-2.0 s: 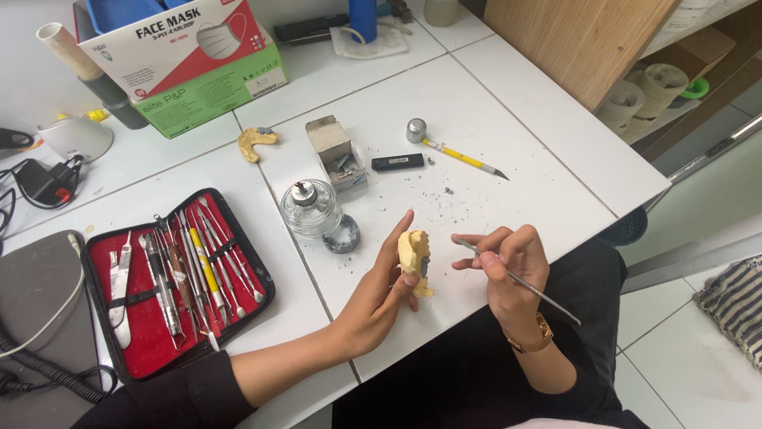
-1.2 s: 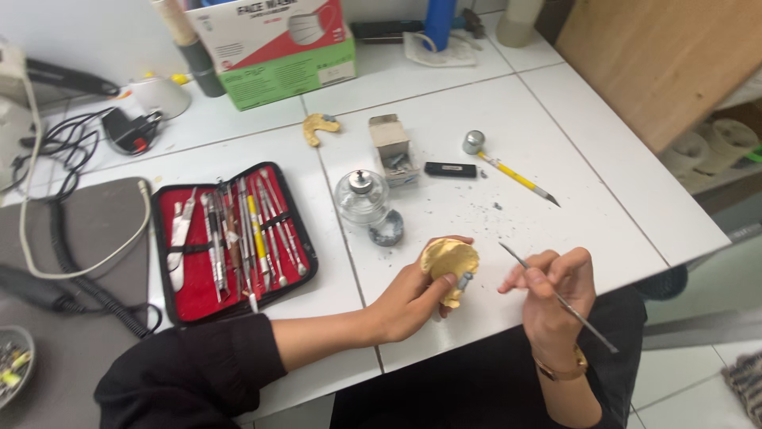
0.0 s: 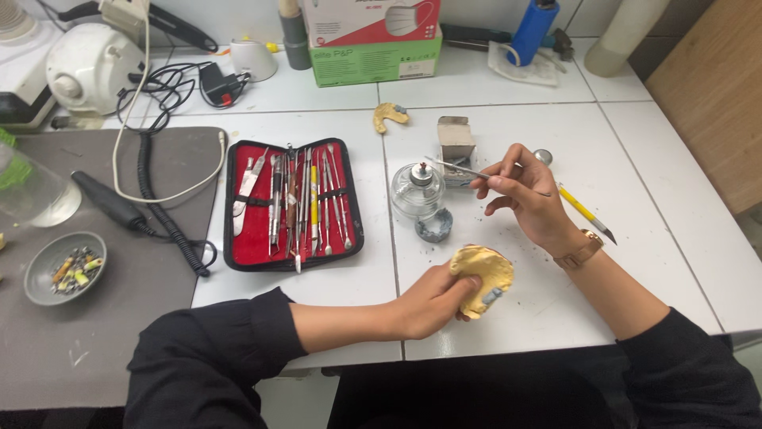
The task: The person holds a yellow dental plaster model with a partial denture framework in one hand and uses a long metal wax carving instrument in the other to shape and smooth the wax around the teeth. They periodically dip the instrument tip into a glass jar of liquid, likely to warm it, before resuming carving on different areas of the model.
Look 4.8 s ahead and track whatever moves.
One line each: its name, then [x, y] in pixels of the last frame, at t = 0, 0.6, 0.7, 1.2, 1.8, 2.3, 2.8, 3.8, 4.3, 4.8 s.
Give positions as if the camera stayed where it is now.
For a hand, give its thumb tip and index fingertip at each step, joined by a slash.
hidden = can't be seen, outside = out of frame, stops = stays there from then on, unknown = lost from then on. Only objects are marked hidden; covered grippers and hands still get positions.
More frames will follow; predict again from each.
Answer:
yellow dental plaster model with palate and blue wax: [482, 278] [476, 292] [477, 294] [476, 293] [473, 295] [472, 299] [472, 299] [472, 298] [470, 297] [468, 291]
long metal wax carving instrument: [479, 175] [484, 192] [486, 192] [555, 225] [553, 372] [535, 370] [535, 369] [535, 368] [540, 367] [581, 298]
left hand: [475, 279]/[490, 277] [477, 292]/[503, 283] [479, 293]/[506, 281] [476, 292]/[497, 274] [485, 335]/[493, 262] [489, 337]/[490, 279] [489, 337]/[491, 280] [490, 337]/[492, 281] [489, 333]/[485, 277] [481, 330]/[482, 273]
right hand: [487, 173]/[500, 169] [484, 189]/[499, 186] [485, 189]/[498, 185] [582, 250]/[585, 230] [522, 333]/[542, 338] [509, 334]/[524, 340] [507, 334]/[521, 338] [508, 333]/[522, 339] [521, 333]/[531, 338] [557, 283]/[561, 270]

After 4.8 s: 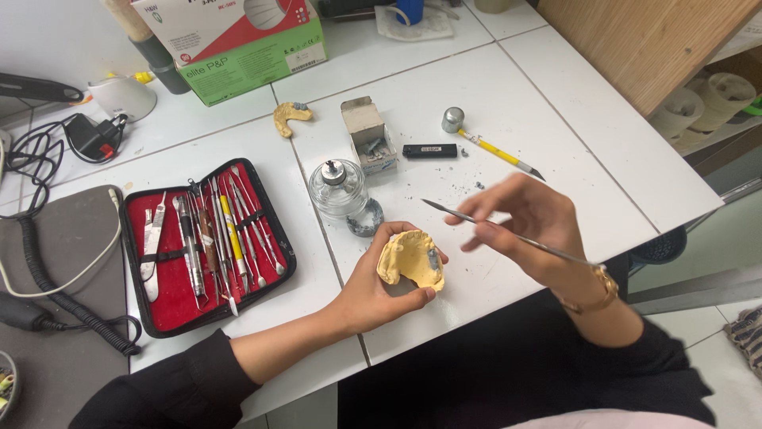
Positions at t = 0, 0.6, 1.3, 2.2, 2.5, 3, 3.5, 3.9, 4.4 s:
yellow dental plaster model with palate and blue wax: [411, 260] [412, 257] [416, 254] [417, 253] [418, 256] [421, 253] [421, 252] [413, 276] [411, 281]
long metal wax carving instrument: [510, 234] [397, 165] [391, 160] [388, 163] [387, 163] [388, 164] [534, 214] [523, 261] [522, 276]
left hand: [433, 294]/[421, 238] [437, 282]/[428, 236] [427, 286]/[425, 224] [437, 289]/[430, 223] [435, 293]/[432, 230] [438, 287]/[434, 224] [408, 261]/[434, 232] [383, 248]/[433, 262] [390, 246]/[433, 272]
right hand: [485, 227]/[486, 212] [383, 171]/[384, 159] [381, 156]/[383, 151] [375, 157]/[374, 150] [374, 157]/[374, 152] [376, 158]/[366, 148] [499, 223]/[488, 211] [494, 268]/[505, 254] [481, 285]/[498, 270]

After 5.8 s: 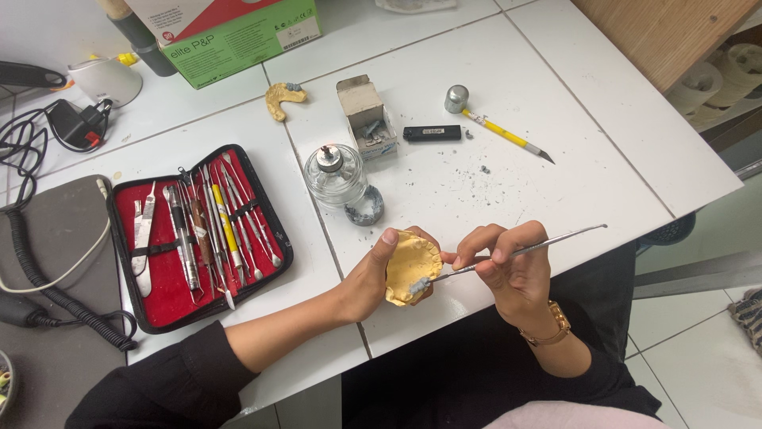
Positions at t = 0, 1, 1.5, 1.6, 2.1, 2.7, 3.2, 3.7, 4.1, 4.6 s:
yellow dental plaster model with palate and blue wax: [412, 267] [412, 265] [402, 271] [416, 274] [471, 264] [454, 259] [450, 248] [459, 226] stops
long metal wax carving instrument: [517, 253] [521, 246] [687, 162] [717, 131] [744, 132] [714, 143] [688, 127] [649, 130] [616, 132] [614, 134]
left hand: [386, 226]/[436, 262] [386, 225]/[436, 258] [375, 224]/[426, 270] [387, 225]/[440, 274] [442, 217]/[494, 267] [441, 210]/[477, 267] [434, 203]/[476, 252] [440, 187]/[477, 230] [436, 172]/[478, 228] [436, 178]/[471, 234]
right hand: [481, 268]/[496, 252] [489, 256]/[500, 243] [634, 133]/[611, 142] [652, 121]/[660, 138] outside/[699, 118] outside/[722, 155] [700, 108]/[668, 155] [609, 157]/[612, 162] [612, 181]/[616, 157] [605, 143]/[614, 164]

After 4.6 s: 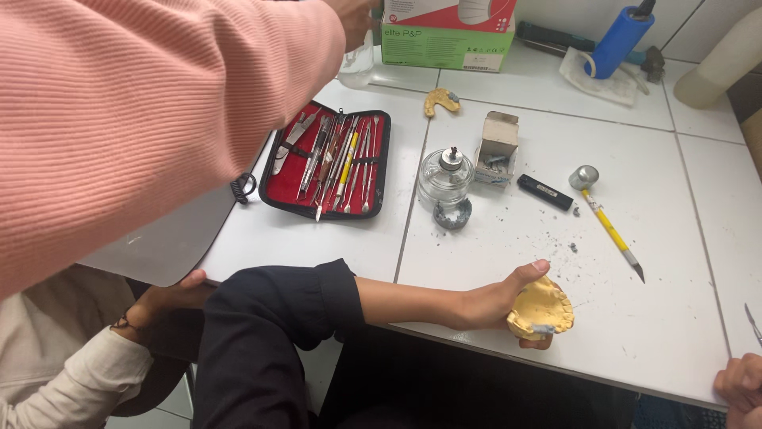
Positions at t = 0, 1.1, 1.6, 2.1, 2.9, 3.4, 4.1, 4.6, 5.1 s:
yellow dental plaster model with palate and blue wax: [541, 309] [538, 309] [542, 305] [580, 325] [561, 334] [604, 302] [586, 292] [575, 298] [551, 314]
long metal wax carving instrument: [756, 334] [731, 329] hidden hidden [619, 330] [648, 327] [631, 314] [621, 318] [608, 330]
left hand: [547, 261]/[545, 328] [546, 260]/[550, 330] [547, 257]/[551, 330] [551, 276]/[581, 298] [525, 293]/[556, 304] [245, 286]/[205, 265] [135, 276]/[114, 257] [293, 294]/[256, 272] [347, 328]/[335, 312]
right hand: [740, 337]/[738, 363] [716, 346]/[722, 360] [696, 345]/[725, 350] [629, 348]/[687, 340] [532, 350]/[598, 320] [576, 327]/[637, 315] [560, 314]/[619, 303] [551, 321]/[609, 307] [539, 346]/[584, 321]

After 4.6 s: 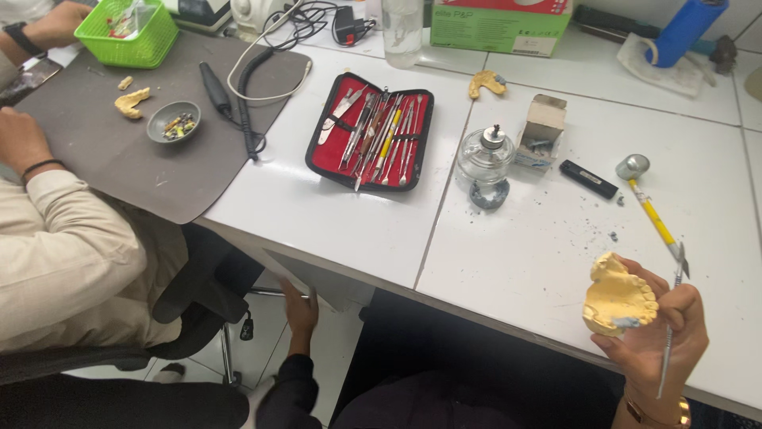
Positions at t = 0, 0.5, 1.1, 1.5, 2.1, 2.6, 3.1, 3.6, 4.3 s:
yellow dental plaster model with palate and blue wax: [619, 297] [592, 310] [597, 321] [548, 248] [509, 267] [513, 269] [514, 272] [518, 270] [522, 265]
long metal wax carving instrument: [670, 322] [655, 331] [691, 339] [625, 253] [578, 189] [562, 195] [557, 192] [559, 192] [668, 268]
left hand: [326, 271]/[292, 246] [374, 310]/[363, 294] [555, 241]/[566, 251] [530, 215]/[566, 250] [505, 224]/[537, 270] [508, 227]/[540, 273] [509, 230]/[541, 272] [523, 255]/[544, 264] [524, 307]/[549, 238]
right hand: [590, 319]/[658, 310] [575, 342]/[628, 321] [588, 362]/[669, 336] [549, 293]/[562, 211] [565, 170]/[552, 173] [534, 183]/[549, 172] [537, 188]/[559, 181] [542, 191]/[562, 187] [632, 252]/[655, 248]

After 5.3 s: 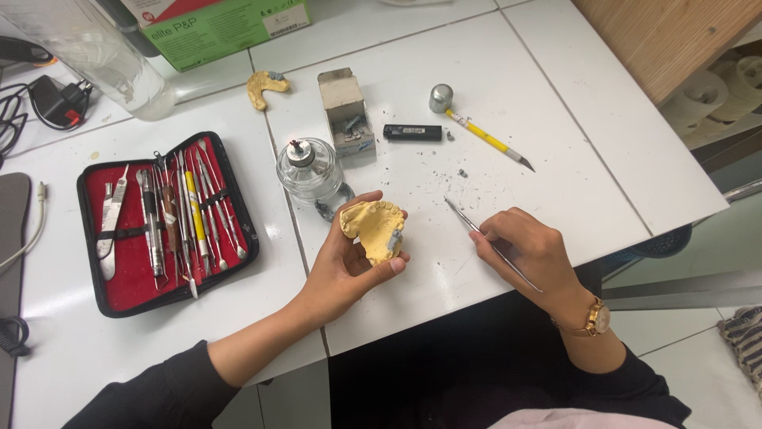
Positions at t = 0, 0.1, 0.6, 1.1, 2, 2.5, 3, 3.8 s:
yellow dental plaster model with palate and blue wax: [375, 229] [376, 229] [374, 223] [378, 228] [386, 230] [406, 260] [403, 262] [400, 262]
long metal wax carving instrument: [492, 244] [490, 244] [508, 233] [384, 142] [415, 141] [498, 247] [512, 250] [519, 256]
left hand: [399, 265]/[382, 198] [401, 264]/[382, 197] [402, 257]/[380, 194] [406, 260]/[386, 199] [417, 272]/[392, 197] [428, 313]/[420, 229] [427, 310]/[414, 230] [423, 309]/[413, 230]
right hand: [479, 235]/[487, 239] [474, 237]/[482, 241] [492, 229]/[505, 229] [363, 141]/[380, 135] [398, 137]/[404, 121] [469, 257]/[470, 250] [473, 248]/[497, 240] [477, 248]/[500, 247]

